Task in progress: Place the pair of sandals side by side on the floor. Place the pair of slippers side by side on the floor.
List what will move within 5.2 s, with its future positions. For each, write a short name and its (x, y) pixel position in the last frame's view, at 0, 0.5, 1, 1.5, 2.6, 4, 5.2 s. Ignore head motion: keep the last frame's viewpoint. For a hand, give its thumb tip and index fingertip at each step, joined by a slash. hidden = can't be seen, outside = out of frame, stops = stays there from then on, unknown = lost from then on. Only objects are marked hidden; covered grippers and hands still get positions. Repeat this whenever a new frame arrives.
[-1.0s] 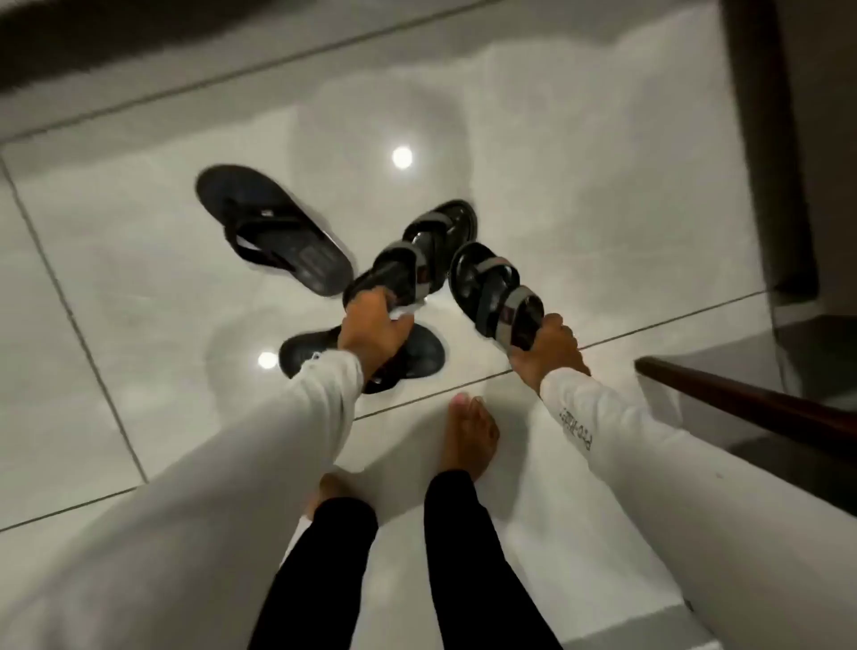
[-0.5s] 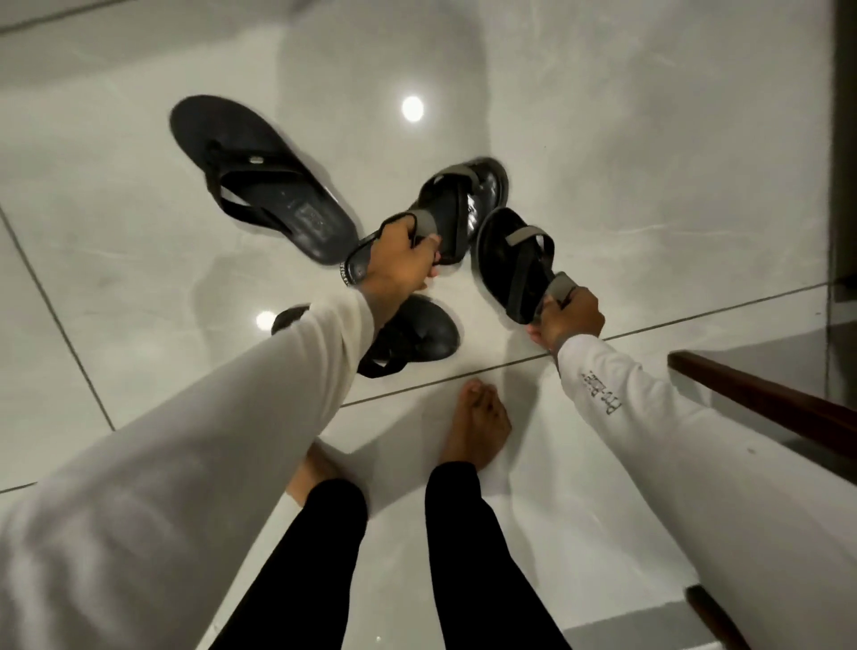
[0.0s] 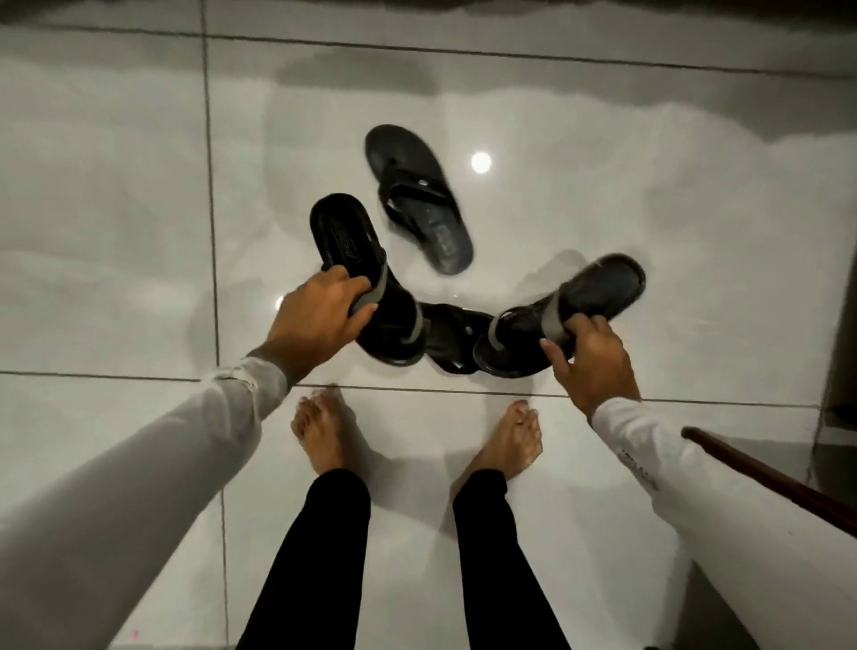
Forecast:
black sandal with grey straps: (368, 280) (266, 278) (244, 270) stops
black sandal with grey straps: (560, 316) (336, 288) (308, 269) stops
black flip-flop slipper: (419, 200) (419, 200) (419, 200) (420, 197) (426, 263) (554, 212) (622, 167)
black flip-flop slipper: (445, 336) (445, 336) (445, 336) (450, 335) (551, 311) (620, 228) (694, 173)
left hand: (374, 303)/(365, 292) (243, 289)/(242, 281) (267, 276)/(264, 259) (410, 238)/(412, 207) (449, 290)/(444, 262) (589, 242)/(578, 223) (650, 229)/(643, 180)
right hand: (550, 343)/(569, 335) (320, 297)/(327, 282) (395, 322)/(403, 302) (471, 365)/(465, 337) (551, 341)/(562, 331) (629, 253)/(634, 237) (722, 232)/(728, 210)

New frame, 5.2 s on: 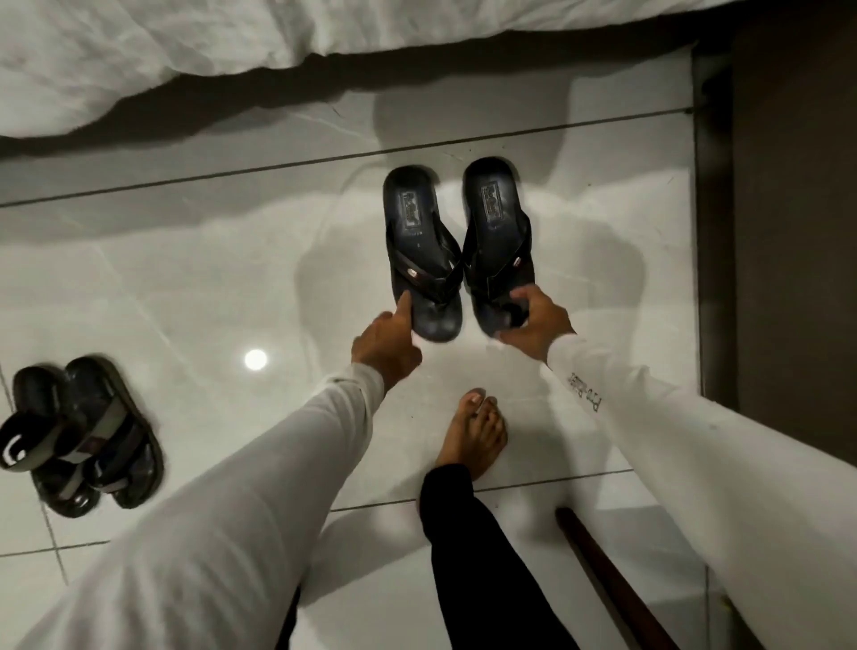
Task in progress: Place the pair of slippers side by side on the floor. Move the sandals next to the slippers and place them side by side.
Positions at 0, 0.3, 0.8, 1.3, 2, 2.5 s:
black sandal with grey straps: (52, 440) (52, 440) (52, 440) (50, 440) (127, 312) (96, 289)
black sandal with grey straps: (114, 430) (114, 430) (114, 430) (109, 435) (187, 311) (150, 280)
black flip-flop slipper: (497, 248) (496, 271) stops
left hand: (415, 348)/(410, 290) (305, 441)/(307, 383) (30, 515)/(20, 458) (12, 473)/(27, 456) (79, 320)/(97, 308) (44, 295)/(55, 277)
right hand: (498, 335)/(512, 301) (438, 409)/(449, 357) (139, 482)/(142, 418) (98, 463)/(96, 445) (170, 319)/(169, 301) (125, 288)/(113, 266)

